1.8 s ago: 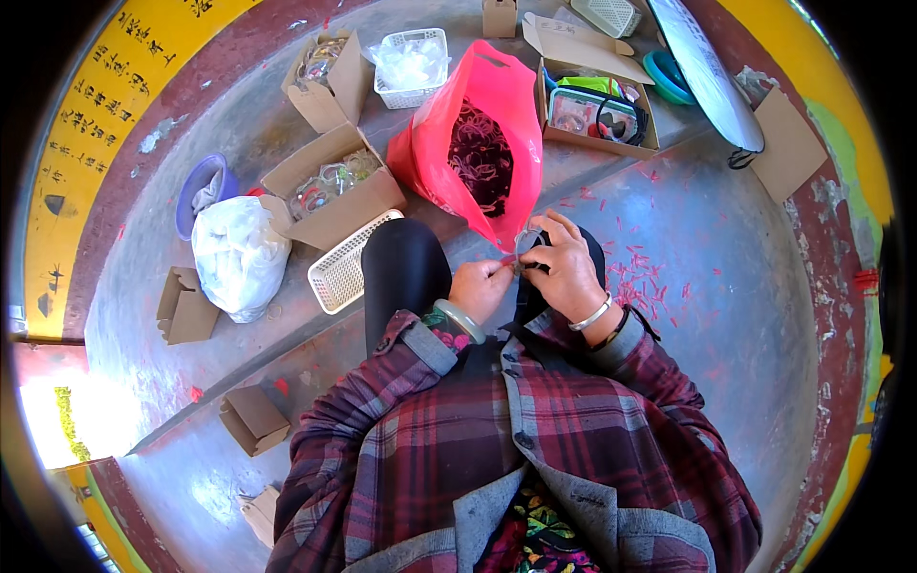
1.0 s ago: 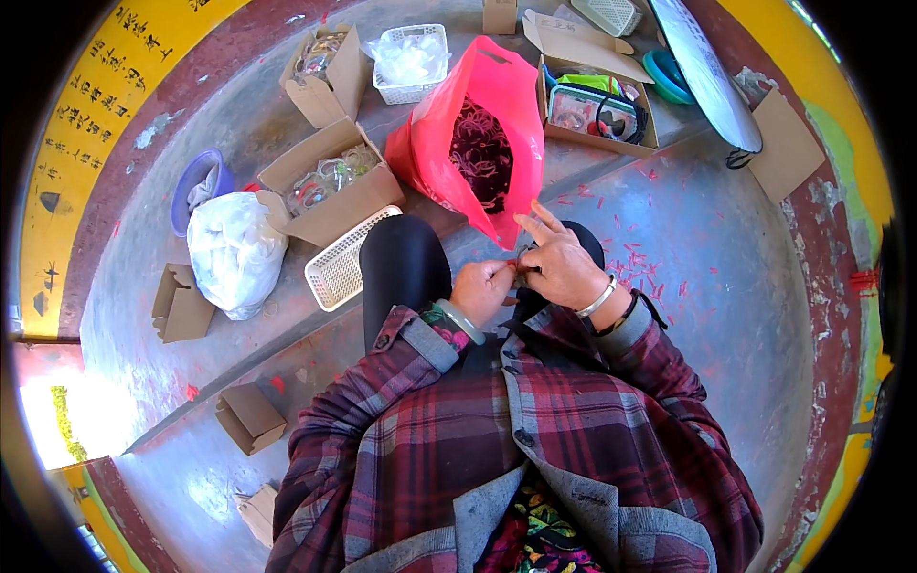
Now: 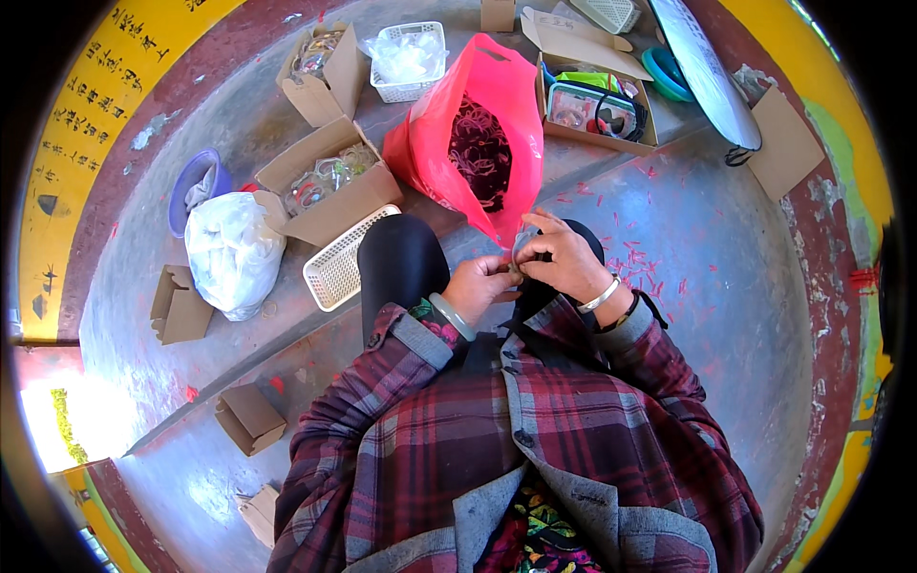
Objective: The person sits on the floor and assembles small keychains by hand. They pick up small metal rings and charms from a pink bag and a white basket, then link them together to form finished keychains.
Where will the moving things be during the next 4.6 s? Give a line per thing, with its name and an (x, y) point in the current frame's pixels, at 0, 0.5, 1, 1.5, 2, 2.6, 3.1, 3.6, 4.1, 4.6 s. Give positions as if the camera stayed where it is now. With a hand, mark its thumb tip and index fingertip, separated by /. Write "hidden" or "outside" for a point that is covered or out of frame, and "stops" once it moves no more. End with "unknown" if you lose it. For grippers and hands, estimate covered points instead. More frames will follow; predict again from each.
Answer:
silver metal bangle ring: (521, 255) (532, 268) (533, 277) (531, 281) (530, 282) stops
left hand: (518, 273)/(523, 265) (517, 289)/(515, 266) (513, 286)/(512, 258) (497, 277)/(505, 250) (490, 260)/(488, 234) (501, 267)/(494, 262) (498, 272)/(494, 270) (500, 276)/(497, 272) stops
right hand: (530, 265)/(525, 252) (526, 280)/(521, 271) (528, 275)/(517, 269) (521, 276)/(511, 267) (518, 268)/(513, 260) (515, 265)/(508, 255) (512, 267)/(512, 255) (513, 271)/(515, 261) (513, 274)/(517, 268) (516, 274)/(519, 268)

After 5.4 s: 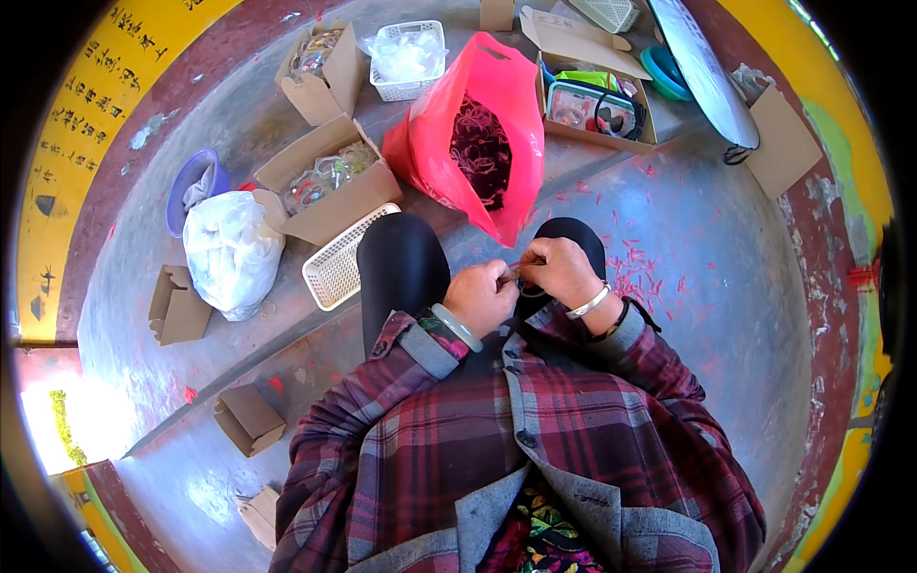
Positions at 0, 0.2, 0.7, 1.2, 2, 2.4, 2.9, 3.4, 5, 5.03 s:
silver metal bangle ring: (530, 285) (528, 282) (541, 287) (525, 249) (525, 252) (529, 250) (525, 252) (528, 258) (498, 239) (498, 238)
small clear plastic bag: (510, 276) (511, 276) (521, 283) (508, 264) (515, 266) (514, 263) (512, 263) (509, 277) (505, 294) (505, 293)
left hand: (509, 283)/(504, 281) (509, 280)/(504, 278) (511, 279)/(506, 267) (498, 260)/(506, 262) (503, 263)/(510, 265) (507, 265)/(516, 263) (506, 265)/(514, 267) (505, 269)/(516, 267) (497, 253)/(504, 270) (499, 253)/(505, 269)
right hand: (521, 272)/(526, 265) (519, 271)/(522, 265) (528, 285)/(525, 282) (544, 239)/(539, 232) (536, 261)/(529, 256) (533, 262)/(531, 251) (544, 260)/(528, 257) (542, 278)/(534, 271) (524, 274)/(521, 265) (524, 272)/(521, 263)

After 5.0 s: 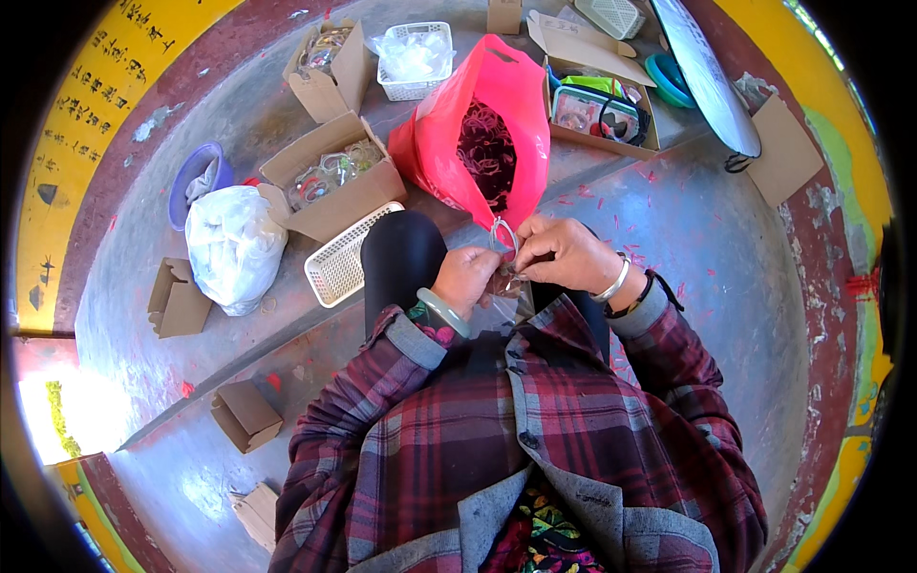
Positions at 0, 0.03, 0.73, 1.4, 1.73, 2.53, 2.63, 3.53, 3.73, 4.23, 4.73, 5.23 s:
silver metal bangle ring: (503, 239) (502, 238) (500, 234) (514, 239) (515, 245) (518, 256) (518, 259) (479, 209) (456, 218) (470, 237) stops
small clear plastic bag: (509, 294) (508, 292) (501, 272) (510, 263) (510, 266) (512, 269) (512, 271) (446, 216) (427, 205) (438, 209) stops
left hand: (501, 253)/(507, 270) (503, 253)/(508, 269) (501, 248)/(507, 253) (510, 266)/(517, 259) (511, 271)/(520, 262) (515, 275)/(524, 267) (514, 273)/(523, 264) (475, 206)/(477, 180) (424, 190)/(450, 174) (451, 203)/(473, 199) (447, 202)/(462, 194) (445, 200)/(463, 189)
right hand: (528, 274)/(525, 265) (528, 272)/(525, 262) (522, 268)/(513, 255) (523, 264)/(520, 253) (527, 276)/(520, 262) (533, 283)/(521, 272) (531, 287)/(519, 276) (493, 211)/(485, 209) (485, 257)/(461, 222) (510, 260)/(468, 226) stops

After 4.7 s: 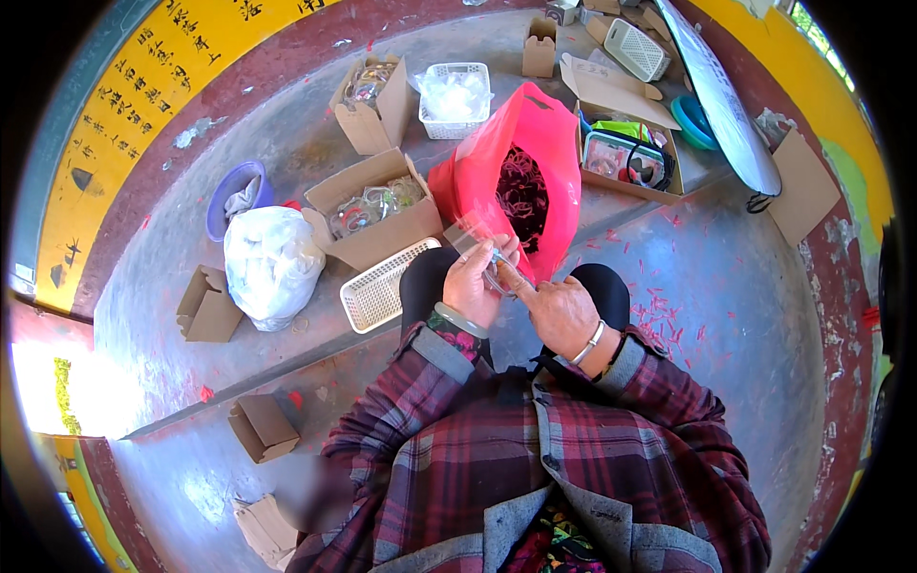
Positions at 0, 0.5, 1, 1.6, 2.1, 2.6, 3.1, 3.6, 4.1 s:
silver metal bangle ring: (500, 274) (504, 273) (504, 273) (502, 273) (505, 271) (512, 273) (534, 251) (530, 252) (527, 261)
small clear plastic bag: (477, 248) (477, 250) (477, 248) (472, 245) (474, 245) (484, 255) (526, 234) (523, 232) (522, 242)
left hand: (485, 242)/(499, 236) (485, 240)/(500, 231) (493, 246)/(509, 237) (499, 254)/(504, 238) (505, 257)/(514, 243) (506, 257)/(526, 253) (513, 263)/(525, 243) (508, 258)/(528, 249) (515, 272)/(534, 271)
right hand: (539, 302)/(507, 263) (537, 304)/(504, 264) (534, 307)/(506, 264) (533, 310)/(502, 266) (536, 306)/(505, 265) (525, 298)/(507, 264) (552, 253)/(536, 260) (552, 270)/(522, 262) (549, 292)/(520, 272)

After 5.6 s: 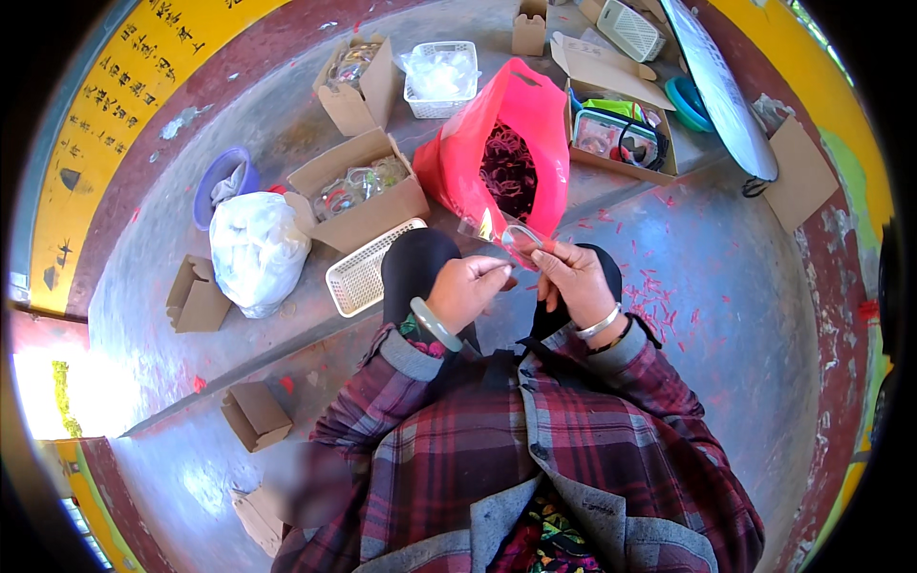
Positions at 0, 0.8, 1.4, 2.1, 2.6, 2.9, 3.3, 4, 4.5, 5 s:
silver metal bangle ring: (521, 242) (516, 255) (526, 275) (534, 280) (534, 289) (538, 297) (527, 295) (516, 250) (538, 245) (548, 281)
small clear plastic bag: (500, 235) (516, 261) (523, 280) (532, 282) (531, 290) (535, 298) (524, 296) (488, 250) (530, 248) (543, 289)
left hand: (505, 272)/(512, 272) (521, 276)/(527, 260) (534, 290)/(536, 273) (532, 288)/(536, 269) (535, 297)/(543, 276) (546, 305)/(550, 284) (543, 305)/(545, 291) (510, 258)/(514, 242) (527, 284)/(527, 251) (530, 275)/(535, 276)
right hand: (538, 253)/(526, 258) (568, 264)/(566, 245) (553, 289)/(551, 275) (556, 287)/(557, 274) (557, 292)/(563, 284) (554, 291)/(561, 269) (546, 295)/(557, 283) (584, 220)/(553, 231) (547, 236)/(534, 240) (548, 261)/(545, 265)

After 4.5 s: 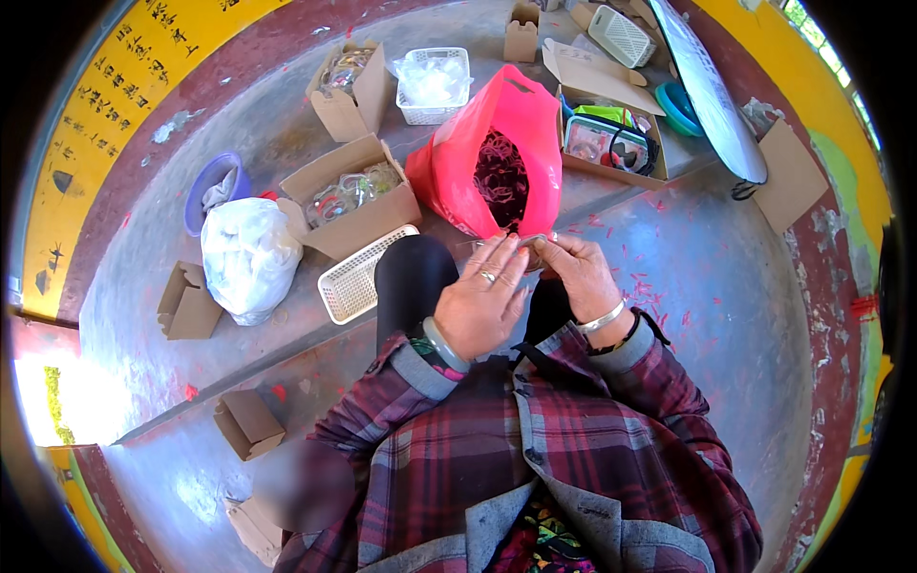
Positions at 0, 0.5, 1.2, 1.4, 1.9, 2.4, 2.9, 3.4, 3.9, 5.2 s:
silver metal bangle ring: (533, 251) (543, 287) (534, 306) (526, 298) (527, 313) (515, 319) (512, 320) (514, 329) (516, 344) (511, 303)
small clear plastic bag: (524, 254) (537, 294) (530, 317) (522, 309) (521, 325) (509, 330) (507, 333) (510, 336) (513, 351) (510, 313)
left hand: (522, 290)/(522, 257) (525, 281)/(530, 282) (518, 312)/(529, 291) (517, 313)/(527, 293) (518, 314)/(531, 303) (510, 298)/(520, 301) (509, 296)/(519, 297) (514, 302)/(526, 304) unknown
right hand: (542, 242)/(528, 246) (543, 267)/(539, 271) (547, 290)/(539, 279) (547, 304)/(538, 295) (546, 331)/(529, 317) (530, 339)/(514, 323) (530, 338)/(515, 326) (548, 343)/(509, 335) (558, 347)/(505, 344) (528, 274)/(523, 282)

